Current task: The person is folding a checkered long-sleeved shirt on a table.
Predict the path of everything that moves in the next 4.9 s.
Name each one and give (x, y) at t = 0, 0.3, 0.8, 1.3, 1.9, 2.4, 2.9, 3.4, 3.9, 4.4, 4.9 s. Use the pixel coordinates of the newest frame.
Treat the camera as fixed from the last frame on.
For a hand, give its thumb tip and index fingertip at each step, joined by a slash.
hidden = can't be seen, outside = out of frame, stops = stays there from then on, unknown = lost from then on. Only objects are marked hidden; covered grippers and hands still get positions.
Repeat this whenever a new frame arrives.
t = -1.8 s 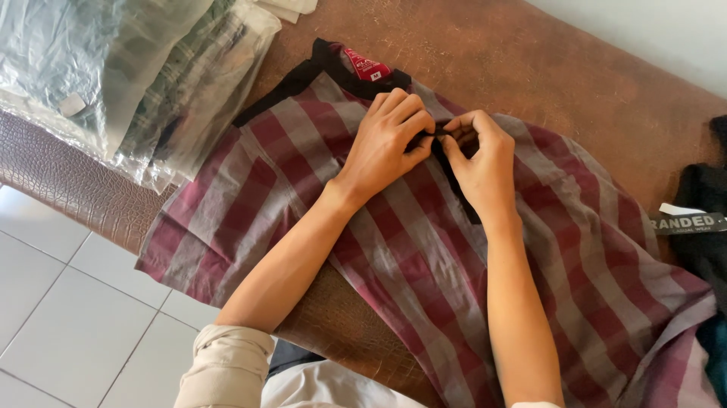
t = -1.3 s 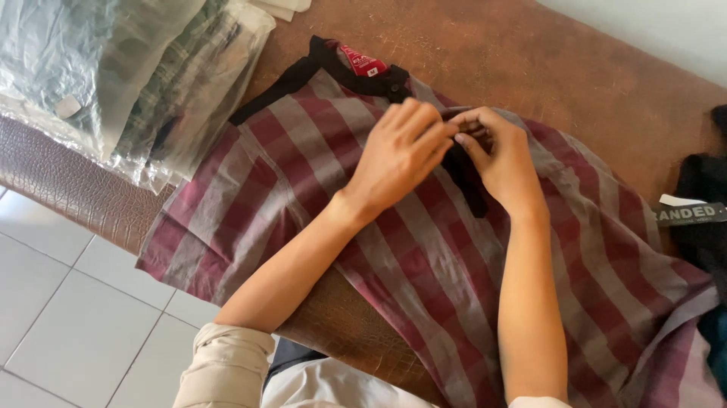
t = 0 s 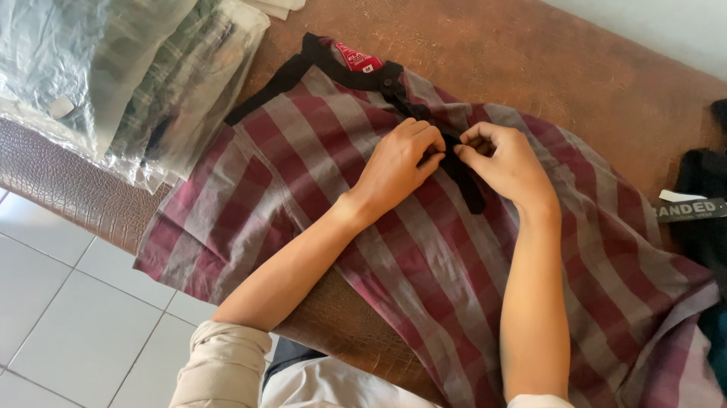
right hand: (458, 146)/(457, 147) (455, 152)/(456, 150) (452, 151)/(452, 151) (455, 150)/(452, 153) (462, 137)/(452, 154) (459, 145)/(451, 157) (446, 158)/(447, 156) (445, 161)/(446, 157) (451, 153)/(448, 156) (452, 154)/(450, 145) (449, 160)/(447, 154)

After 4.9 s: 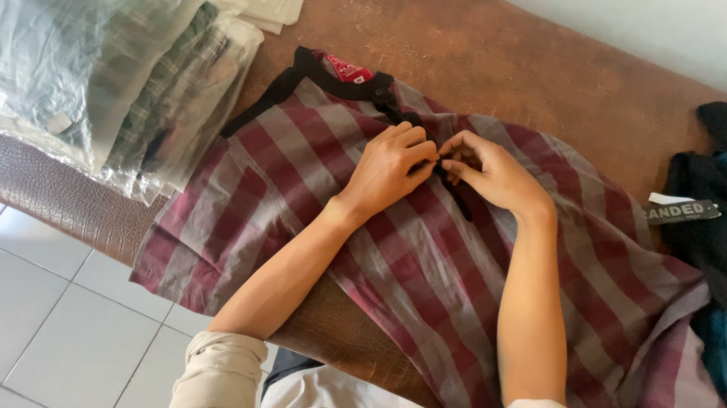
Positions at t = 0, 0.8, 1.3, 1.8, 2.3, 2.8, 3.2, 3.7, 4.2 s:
left hand: (436, 158)/(425, 163) (434, 168)/(430, 165) (429, 171)/(431, 165) stops

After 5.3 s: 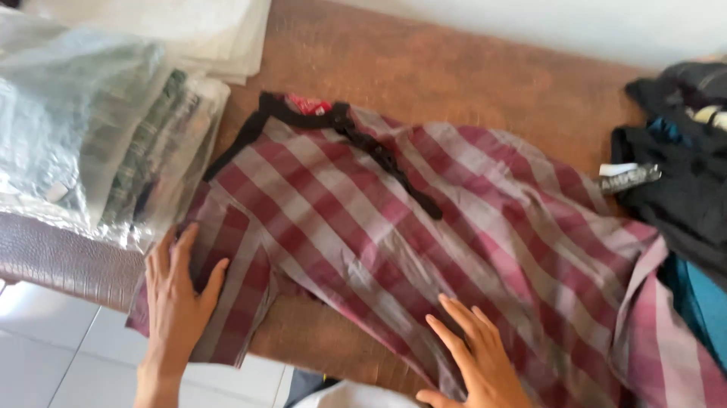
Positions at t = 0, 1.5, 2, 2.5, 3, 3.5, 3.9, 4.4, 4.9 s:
maroon and gray checkered shirt: (420, 247) hidden hidden (465, 222) (477, 199) (489, 185) (490, 193) (480, 190) (468, 180)

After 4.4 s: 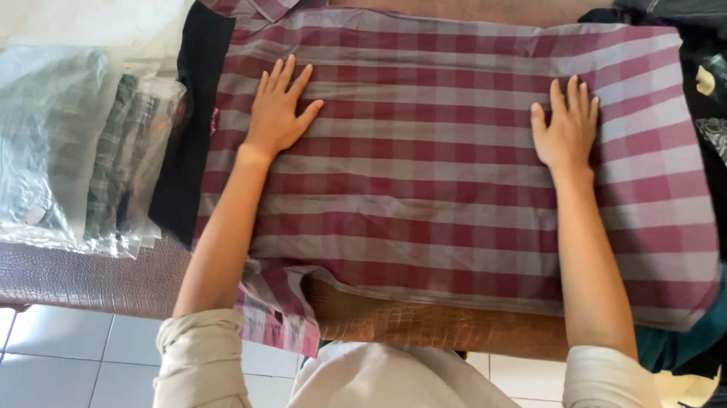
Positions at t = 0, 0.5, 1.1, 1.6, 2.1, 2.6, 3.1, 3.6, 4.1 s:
maroon and gray checkered shirt: (437, 164) (423, 157) (425, 151) (422, 152) (419, 157) (422, 165) (412, 171) (415, 166) (413, 172)
left hand: (320, 102)/(310, 66) (363, 113)/(356, 74) (362, 125)/(354, 90) (349, 218)/(344, 171) (288, 227)/(277, 189) (336, 264)/(327, 213) (167, 257)/(166, 241) (226, 245)/(244, 235) (166, 261)/(151, 250)
right hand: (536, 105)/(556, 81) (478, 103)/(485, 76) (548, 110)/(563, 78) (427, 202)/(439, 160) (521, 209)/(540, 180) (492, 245)/(513, 210) (555, 253)/(585, 224) (477, 240)/(488, 208) (478, 242)/(487, 210)

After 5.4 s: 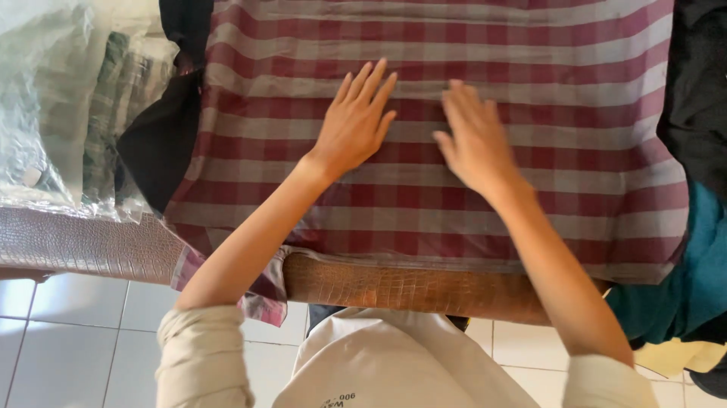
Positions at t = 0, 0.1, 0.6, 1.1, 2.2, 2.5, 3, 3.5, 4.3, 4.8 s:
maroon and gray checkered shirt: (426, 119) (425, 119) (426, 123) (421, 120) (423, 124) (419, 122) (425, 122) (408, 119) stops
left hand: (392, 114)/(392, 77) (398, 109)/(401, 70) (321, 86)/(295, 44) (399, 65)/(399, 27) (398, 59)/(395, 21) (352, 22)/outside (303, 30)/outside (370, 6)/outside outside outside
right hand: (444, 135)/(449, 93) (414, 129)/(423, 88) (557, 103)/(589, 73) (466, 46)/(478, 10) outside (395, 16)/outside outside outside outside outside

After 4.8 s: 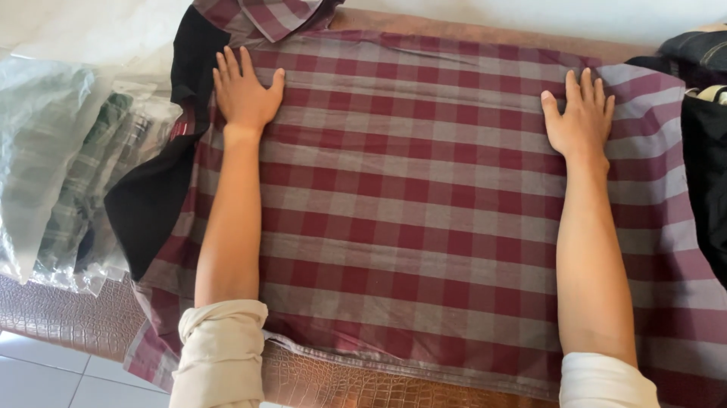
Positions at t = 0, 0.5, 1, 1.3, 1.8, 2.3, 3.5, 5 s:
maroon and gray checkered shirt: (426, 198) (432, 202) (428, 202) (427, 200) (431, 201) (432, 196) (417, 199) (438, 208)
left hand: (280, 72)/(240, 48) (386, 98)/(382, 65) (379, 97)/(359, 58) (378, 96)/(358, 58) (377, 97)/(359, 59) (379, 97)/(360, 59) (425, 82)/(430, 57) (313, 68)/(300, 54)
right hand: (548, 93)/(572, 72) (450, 115)/(451, 86) (501, 84)/(518, 59) (569, 76)/(595, 57) (622, 88)/(639, 65) (568, 64)/(582, 39) (428, 81)/(423, 62) (614, 90)/(623, 77)

